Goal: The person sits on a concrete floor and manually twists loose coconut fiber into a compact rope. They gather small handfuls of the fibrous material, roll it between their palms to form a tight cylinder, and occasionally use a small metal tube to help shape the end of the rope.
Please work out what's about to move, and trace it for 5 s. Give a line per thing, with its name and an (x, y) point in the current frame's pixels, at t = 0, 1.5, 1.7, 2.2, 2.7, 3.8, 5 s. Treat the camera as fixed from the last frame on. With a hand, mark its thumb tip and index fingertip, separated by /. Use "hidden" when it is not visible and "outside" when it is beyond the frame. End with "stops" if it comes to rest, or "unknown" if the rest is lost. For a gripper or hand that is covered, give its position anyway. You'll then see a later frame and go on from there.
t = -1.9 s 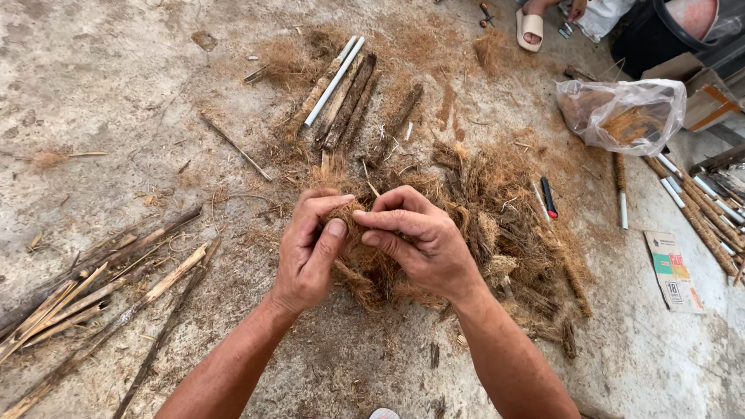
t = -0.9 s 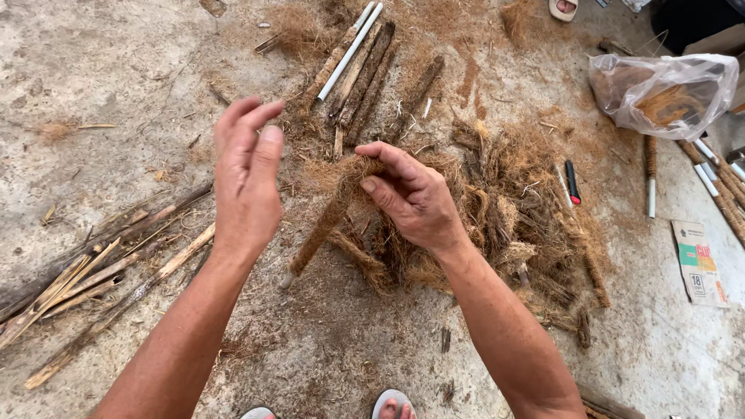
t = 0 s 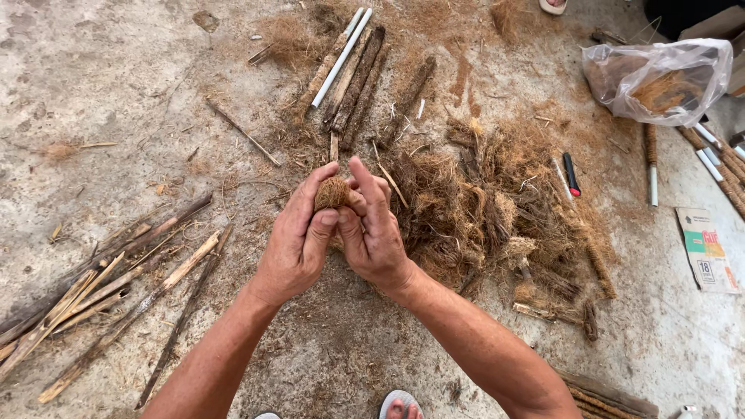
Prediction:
coir-wrapped pole: (333, 200) (325, 216) (317, 209) (315, 216) (321, 237) (318, 255) (307, 226)
tuft of coconut fiber: (332, 190) hidden hidden hidden hidden hidden (310, 217)
left hand: (331, 214)/(329, 167) (350, 210)/(354, 180) (346, 209)/(348, 201) (341, 215)/(345, 225) (353, 242)/(348, 228) (339, 277)/(340, 270) (341, 229)/(313, 200)
right hand: (343, 211)/(359, 163) (311, 221)/(297, 221) (301, 230)/(297, 236) (370, 220)/(360, 212) (342, 247)/(321, 220) (328, 272)/(308, 247) (310, 247)/(308, 197)

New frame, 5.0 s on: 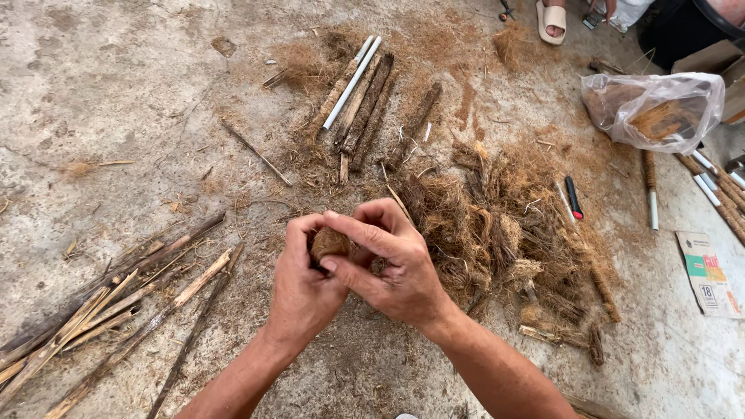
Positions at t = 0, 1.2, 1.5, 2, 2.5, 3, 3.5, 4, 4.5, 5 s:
coir-wrapped pole: (328, 248) (331, 251) (336, 246) (335, 251) (333, 258) (346, 277) (315, 263) (338, 260) (339, 262) (329, 258)
tuft of coconut fiber: (332, 240) (358, 233) (355, 230) (348, 241) (352, 241) (371, 245) (392, 212) (376, 237) (376, 238) (370, 243)
left hand: (360, 251)/(334, 223) (351, 258)/(342, 208) (346, 257)/(341, 204) (346, 267)/(327, 220) (348, 270)/(338, 228) (379, 299)/(330, 210) (326, 268)/(309, 198) (360, 267)/(358, 225) (362, 271)/(362, 228) (358, 262)/(365, 242)
right hand: (331, 269)/(332, 221) (370, 254)/(368, 220) (378, 241)/(374, 221) (376, 248)/(359, 235) (372, 250)/(366, 235) (388, 219)/(388, 209) (409, 205)/(410, 201) (388, 239)/(391, 227) (390, 249)/(388, 229) (385, 245)/(378, 232)

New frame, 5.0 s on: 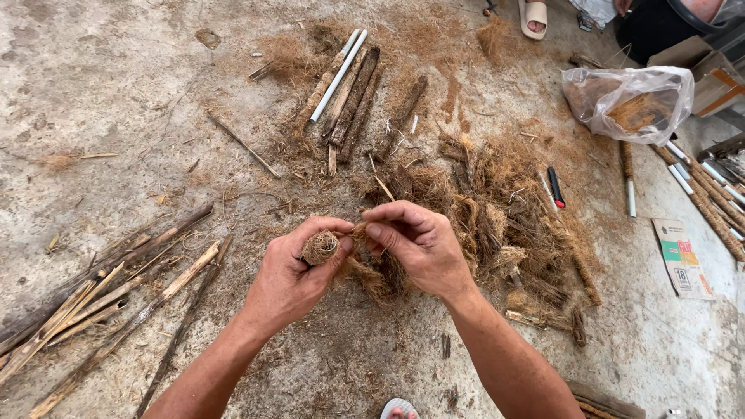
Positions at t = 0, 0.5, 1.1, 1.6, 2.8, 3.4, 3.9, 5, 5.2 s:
tuft of coconut fiber: (360, 232) (358, 222) (347, 224) (358, 232) (350, 239) (354, 243) (354, 242) (361, 254) (370, 256)
left hand: (349, 251)/(355, 231) (347, 243)/(345, 237) (334, 236)/(334, 231) (350, 251)/(356, 232) (349, 259)/(356, 227) (352, 268)/(354, 226) (339, 269)/(350, 217) (350, 279)/(355, 262) (346, 278)/(351, 262)
right hand: (375, 233)/(367, 221) (356, 248)/(359, 231) (432, 185)/(431, 178) (371, 243)/(359, 216) (368, 262)/(355, 257) (366, 265)/(361, 255) (369, 256)/(359, 232) (367, 258)/(361, 246) (369, 271)/(361, 249)

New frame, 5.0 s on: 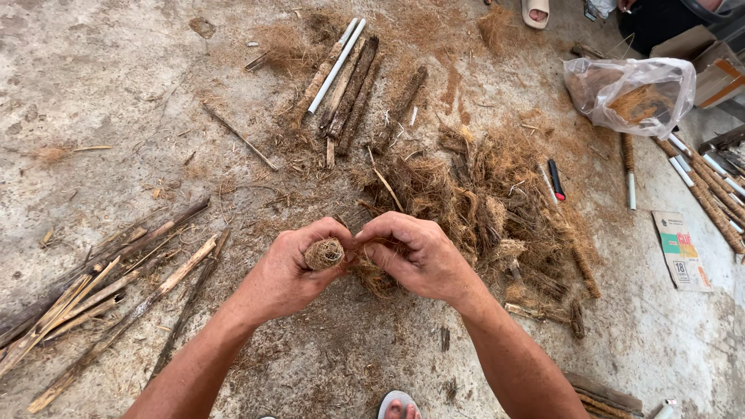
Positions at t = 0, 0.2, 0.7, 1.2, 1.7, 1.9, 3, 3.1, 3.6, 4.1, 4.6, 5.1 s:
coir-wrapped pole: (324, 254) (324, 253) (316, 254) (324, 252) (328, 247) (345, 245) (350, 242) (350, 242) (332, 251) (362, 264) (365, 246) (373, 244)
tuft of coconut fiber: (359, 248) (368, 250) (360, 246) (348, 228) (370, 216) (369, 207) (352, 220) (352, 218) (356, 213) (362, 226) (367, 238) (376, 235)
left hand: (347, 273)/(352, 255) (344, 271)/(349, 255) (353, 263)/(354, 244) (347, 267)/(349, 251) (364, 259)/(358, 208) (358, 258)/(357, 190) (362, 251)/(316, 181) (364, 251)/(317, 181) (277, 208)/(281, 170) (358, 238)/(378, 212) (358, 243)/(377, 223) (366, 243)/(382, 215)
right hand: (365, 252)/(359, 240) (367, 265)/(359, 243) (370, 253)/(365, 242) (355, 266)/(339, 239) (392, 222)/(387, 214) (392, 226)/(396, 211) (365, 259)/(364, 234) (367, 258)/(365, 231) (376, 247)/(373, 224) (372, 261)/(365, 234) (381, 271)/(370, 243) (374, 259)/(371, 242)

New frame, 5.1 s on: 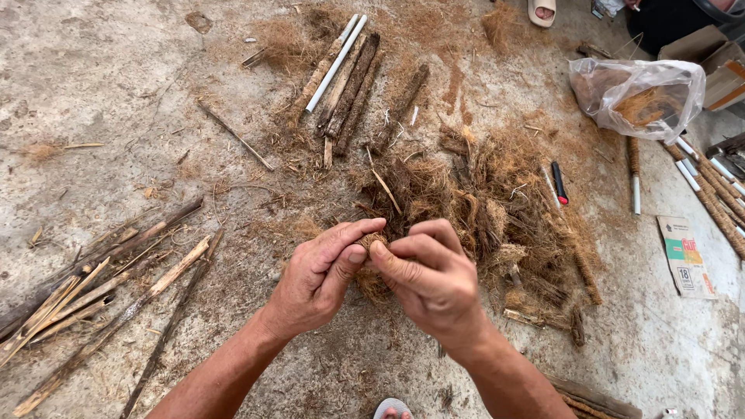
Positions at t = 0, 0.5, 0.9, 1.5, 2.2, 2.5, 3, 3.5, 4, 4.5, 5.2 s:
coir-wrapped pole: (369, 251) (346, 237) (354, 242) (349, 248) (328, 237) (310, 238) (279, 238) (278, 239) (286, 240) (281, 230) (280, 234)
tuft of coconut fiber: (372, 242) (349, 231) (361, 238) hidden hidden hidden hidden hidden hidden hidden hidden
left hand: (362, 250)/(379, 222) (361, 260)/(369, 227) (363, 258)/(375, 223) (357, 259)/(351, 251) (292, 224)/(300, 153) (325, 207)/(337, 169) (299, 238)/(303, 196) (299, 236)/(298, 199) (308, 244)/(302, 228) (301, 235)/(303, 220) (305, 259)/(302, 221)
right hand: (371, 267)/(367, 250) (349, 255)/(342, 244) (394, 264)/(378, 233) (383, 270)/(354, 242) (347, 236)/(329, 215) (310, 219)/(286, 199) (256, 257)/(258, 234) (261, 261)/(263, 225) (272, 257)/(256, 269) (302, 247)/(299, 223) (294, 249)/(289, 228)

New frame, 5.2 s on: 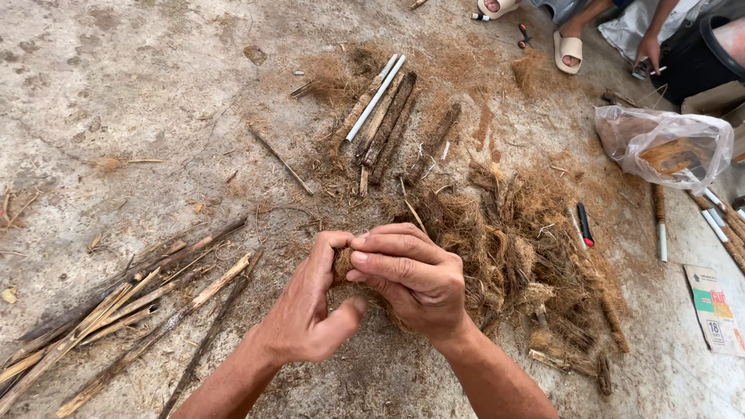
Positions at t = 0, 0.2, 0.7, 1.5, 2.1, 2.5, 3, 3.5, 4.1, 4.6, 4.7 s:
coir-wrapped pole: (342, 264) (341, 259) (337, 264) (350, 268) (350, 270) (354, 278) (353, 277) (356, 272) (352, 292) (333, 285) (382, 269)
left hand: (361, 289)/(362, 253) (348, 273)/(360, 248) (354, 279)/(348, 247) (365, 280)/(356, 253) (372, 284)/(354, 254) (382, 286)/(363, 259) (379, 285)/(357, 252) (381, 286)/(375, 254) (383, 284)/(383, 270) (324, 260)/(313, 190) (336, 268)/(330, 205)
right hand: (355, 280)/(354, 261) (357, 278)/(356, 261) (365, 273)/(361, 259) (380, 271)/(372, 256) (378, 261)/(366, 256) (381, 262)/(372, 259) (377, 256)/(371, 243) (379, 305)/(364, 271) (356, 283)/(347, 285) (366, 272)/(354, 269) (364, 269)/(359, 245)

